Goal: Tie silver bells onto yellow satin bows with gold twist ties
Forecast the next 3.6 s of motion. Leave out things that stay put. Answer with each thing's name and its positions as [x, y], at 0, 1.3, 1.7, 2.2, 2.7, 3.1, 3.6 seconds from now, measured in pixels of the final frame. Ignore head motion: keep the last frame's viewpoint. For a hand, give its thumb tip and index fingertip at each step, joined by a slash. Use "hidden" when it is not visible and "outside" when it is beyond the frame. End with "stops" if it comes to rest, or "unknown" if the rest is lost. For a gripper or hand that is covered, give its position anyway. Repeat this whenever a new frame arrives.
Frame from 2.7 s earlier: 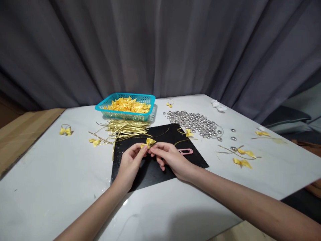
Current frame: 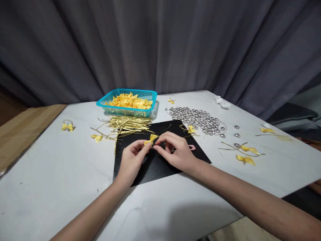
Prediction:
yellow satin bow with gold twist tie: [151, 139] [164, 154] [158, 149] [160, 150] [154, 144] [155, 143] [149, 139]
left hand: [154, 144]/[151, 144] [163, 157]/[162, 161] [160, 151]/[158, 154] [161, 153]/[158, 157] [154, 149]/[154, 151] [156, 145]/[154, 152] [151, 142]/[150, 146]
right hand: [155, 147]/[156, 147] [162, 132]/[162, 135] [159, 137]/[159, 140] [160, 135]/[159, 138] [152, 147]/[159, 146] [151, 150]/[158, 149] [149, 152]/[153, 153]

